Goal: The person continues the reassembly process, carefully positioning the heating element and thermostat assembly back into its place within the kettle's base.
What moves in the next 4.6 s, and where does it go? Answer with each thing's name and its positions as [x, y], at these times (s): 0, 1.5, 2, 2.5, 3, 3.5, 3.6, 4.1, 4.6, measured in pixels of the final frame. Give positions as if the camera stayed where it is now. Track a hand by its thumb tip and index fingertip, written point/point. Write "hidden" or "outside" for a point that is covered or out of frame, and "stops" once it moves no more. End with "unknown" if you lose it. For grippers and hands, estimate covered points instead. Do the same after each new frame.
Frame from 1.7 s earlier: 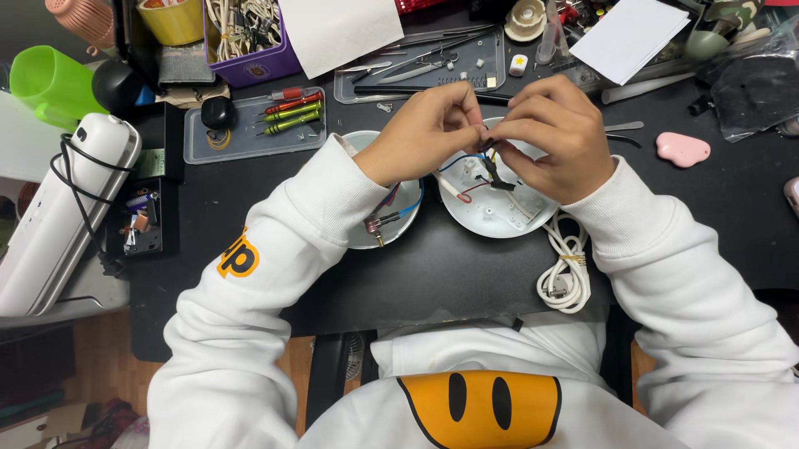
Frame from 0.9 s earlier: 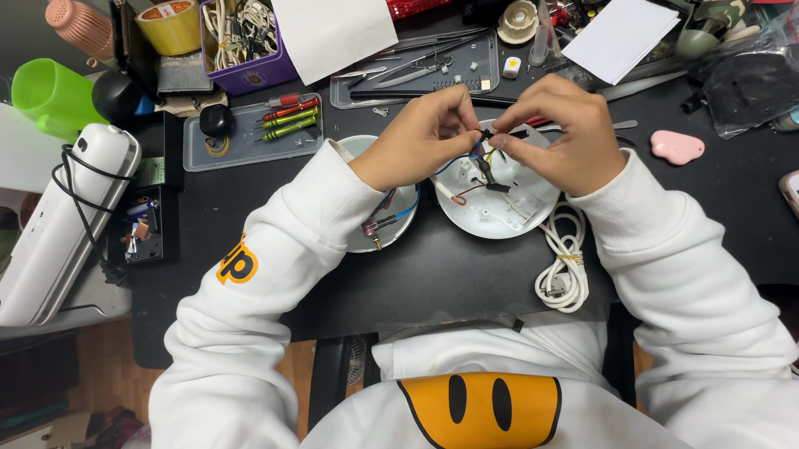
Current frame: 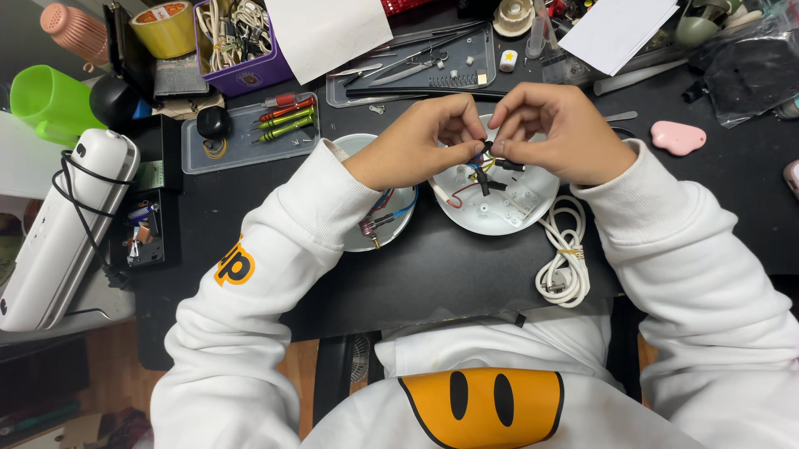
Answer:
left hand: [480, 145]/[483, 139] [481, 142]/[463, 133] [483, 143]/[459, 131] [479, 147]/[456, 122] [474, 139]/[481, 111] [471, 141]/[467, 142] [470, 140]/[466, 140] [470, 143]/[468, 144] [471, 145]/[470, 146]
right hand: [499, 151]/[492, 127] [502, 132]/[501, 131] [494, 131]/[487, 132] [485, 141]/[481, 133] [487, 133]/[484, 133] [482, 157]/[479, 142] [482, 159]/[478, 143] [480, 159]/[479, 151] [485, 154]/[485, 149]

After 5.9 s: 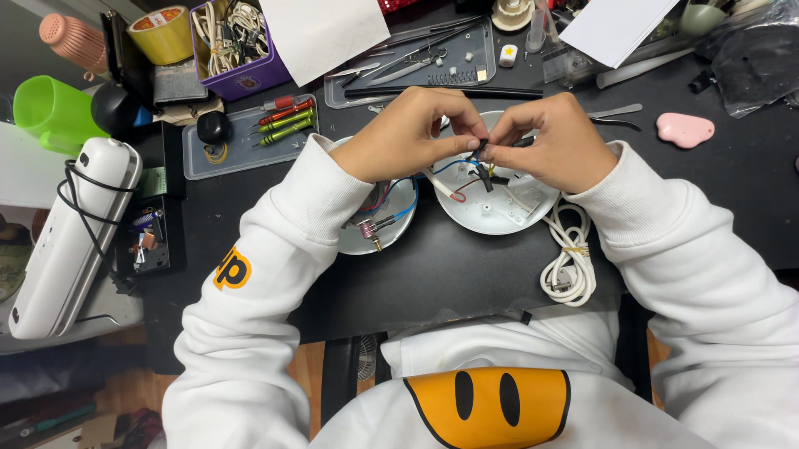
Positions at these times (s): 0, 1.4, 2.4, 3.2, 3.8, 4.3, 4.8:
left hand: [481, 142]/[485, 139] [479, 135]/[479, 140] [477, 132]/[474, 137] [474, 125]/[474, 133] stops
right hand: [484, 155]/[483, 147] [486, 159]/[508, 161] [490, 142]/[496, 142] [496, 145]/[494, 134] [492, 143]/[492, 151] [496, 137]/[505, 160] [479, 147]/[516, 124]

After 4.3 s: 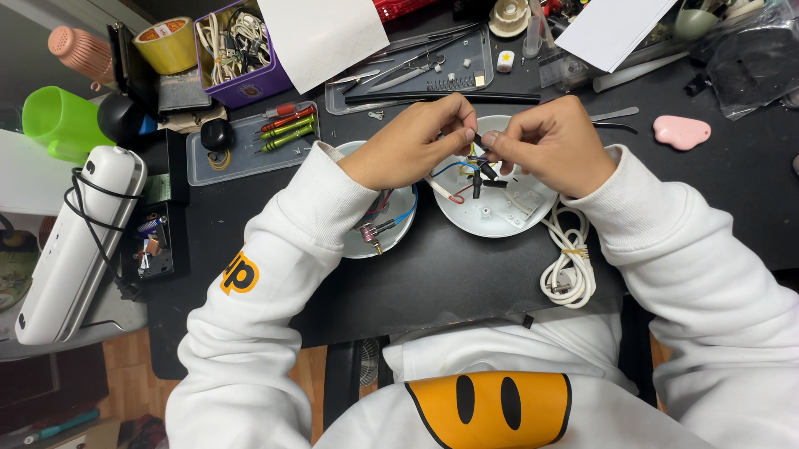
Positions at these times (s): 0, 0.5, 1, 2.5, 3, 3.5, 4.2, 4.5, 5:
left hand: [472, 129]/[474, 136] [474, 129]/[471, 135] [475, 129]/[476, 133] [476, 156]/[478, 147] [477, 152]/[477, 146] [483, 151]/[472, 159] [480, 146]/[477, 155] [485, 145]/[477, 153] [476, 149]/[470, 154]
right hand: [493, 141]/[503, 163] [477, 151]/[512, 128] [492, 149]/[486, 137] [489, 148]/[496, 144] [495, 145]/[497, 129] [489, 138]/[483, 132] [489, 125]/[483, 127] [492, 122]/[488, 126] [489, 122]/[492, 134]

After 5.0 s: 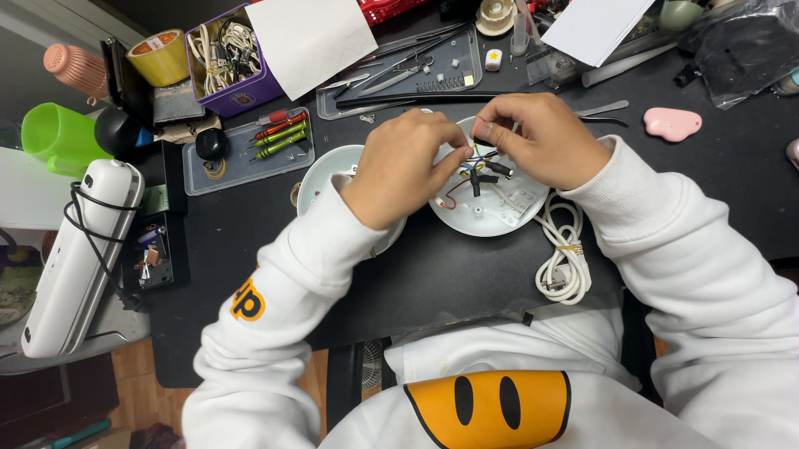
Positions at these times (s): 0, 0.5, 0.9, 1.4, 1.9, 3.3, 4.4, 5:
left hand: [464, 150]/[458, 154] [477, 145]/[464, 160] [480, 158]/[469, 161] [470, 154]/[470, 164] [471, 155]/[468, 161] [474, 155]/[475, 157] [478, 157]/[475, 158] [479, 157]/[471, 153]
right hand: [477, 121]/[481, 134] [478, 124]/[479, 136] [474, 127]/[479, 138] [475, 132]/[482, 138] [475, 140]/[482, 140] stops

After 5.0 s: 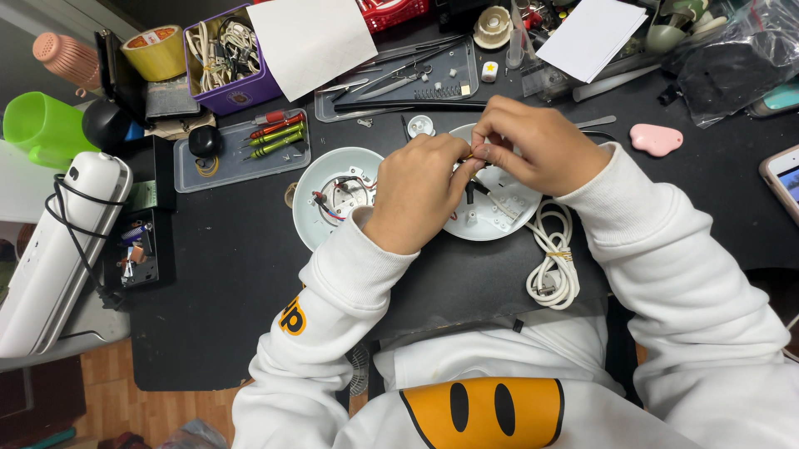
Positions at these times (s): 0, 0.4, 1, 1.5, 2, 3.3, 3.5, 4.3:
left hand: [475, 163]/[467, 159] [477, 158]/[465, 162] [476, 153]/[475, 155] [474, 153]/[473, 155] [472, 156]/[473, 155] [467, 156]/[466, 153] [467, 156]/[467, 154] [462, 146]/[464, 143]
right hand: [476, 145]/[480, 147] [483, 147]/[489, 135] [485, 144]/[491, 140] [489, 142]/[501, 142] [480, 139]/[483, 143] stops

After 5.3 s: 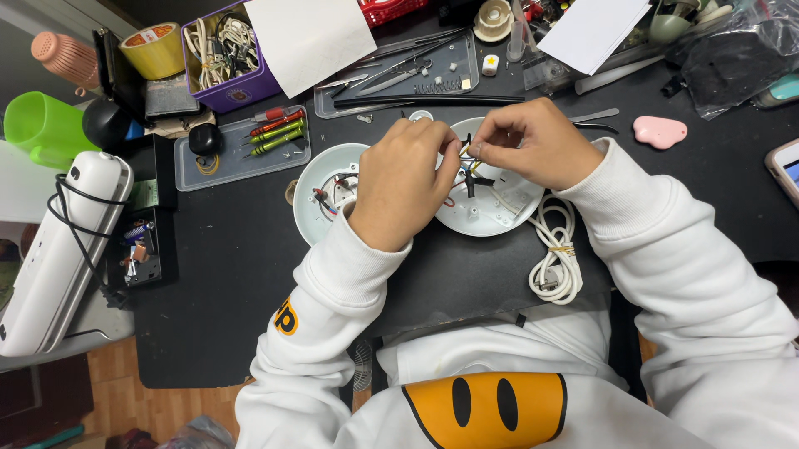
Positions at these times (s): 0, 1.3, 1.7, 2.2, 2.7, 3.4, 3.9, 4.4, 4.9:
left hand: [455, 144]/[452, 150] [456, 146]/[468, 147] [456, 148]/[459, 141] [450, 150]/[454, 149] [454, 154]/[456, 152] [452, 158]/[450, 159] [456, 151]/[460, 150] stops
right hand: [475, 150]/[474, 154] [473, 156]/[472, 159] [467, 155]/[470, 140] [466, 152]/[471, 136] [467, 151]/[475, 147] [460, 155]/[470, 163] [470, 150]/[456, 153] [472, 162]/[463, 168] [474, 156]/[471, 165]

